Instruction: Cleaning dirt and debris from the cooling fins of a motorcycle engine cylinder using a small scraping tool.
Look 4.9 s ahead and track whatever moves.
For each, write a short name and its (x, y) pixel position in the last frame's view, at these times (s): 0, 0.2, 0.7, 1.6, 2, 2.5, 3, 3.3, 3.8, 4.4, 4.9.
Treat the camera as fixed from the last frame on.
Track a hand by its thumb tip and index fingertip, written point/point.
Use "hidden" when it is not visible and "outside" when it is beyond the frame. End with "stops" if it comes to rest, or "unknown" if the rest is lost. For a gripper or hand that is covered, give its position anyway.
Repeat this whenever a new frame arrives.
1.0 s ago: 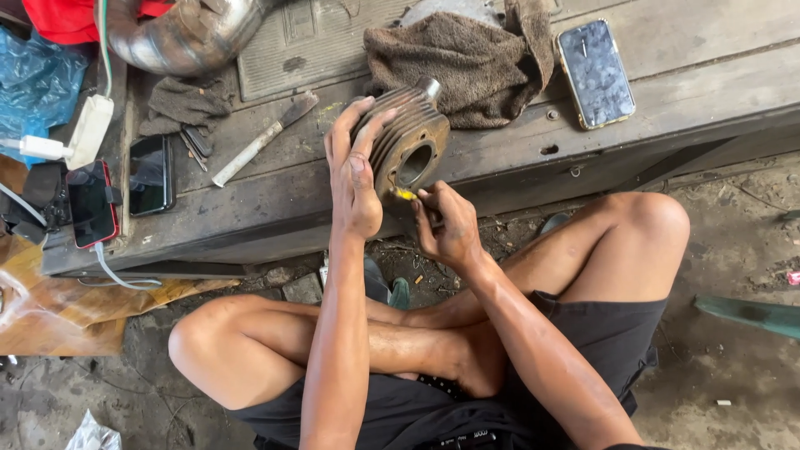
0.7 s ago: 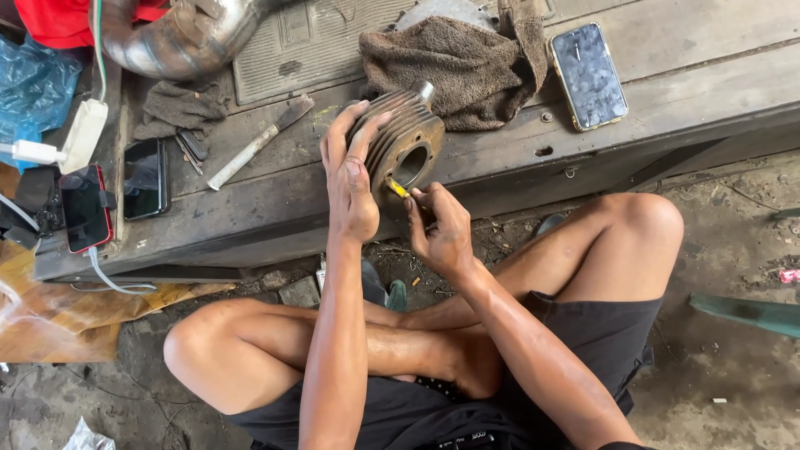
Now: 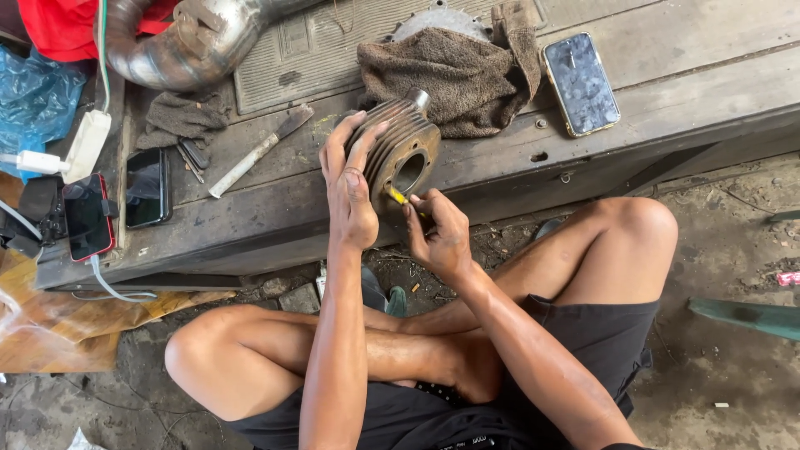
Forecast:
left hand: (348, 173)/(385, 121) (346, 173)/(386, 121) (344, 173)/(384, 120) (343, 171)/(385, 118) (346, 166)/(386, 117) (336, 178)/(380, 126) stops

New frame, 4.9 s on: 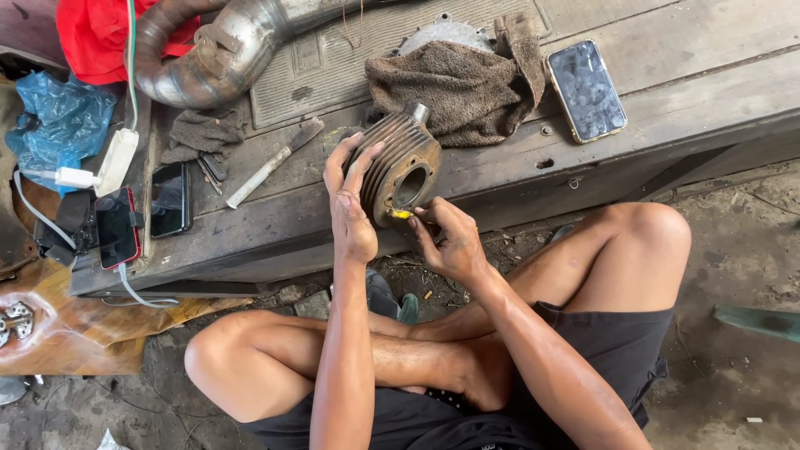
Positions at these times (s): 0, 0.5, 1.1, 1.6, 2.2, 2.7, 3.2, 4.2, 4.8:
finned metal engine cylinder: (398, 166) (397, 165) (398, 164) (397, 166) (396, 168) (396, 165) (393, 167) (372, 169) (372, 168)
yellow scraping tool: (419, 219) (418, 219) (415, 228) (418, 226) (481, 184) (445, 214) (449, 199) (424, 217) (426, 217)
left hand: (340, 192)/(381, 141) (340, 190)/(382, 139) (343, 192)/(382, 139) (337, 192)/(382, 140) (342, 190)/(380, 142) (343, 189)/(382, 141) (358, 194)/(375, 151) (367, 177)/(347, 150) (358, 173)/(349, 146)
right hand: (411, 217)/(417, 223) (409, 219)/(418, 222) (399, 227)/(407, 230) (407, 228)/(412, 230) (470, 184)/(476, 179) (426, 220)/(433, 215) (457, 211)/(447, 195) (440, 242)/(425, 216) (428, 228)/(422, 209)

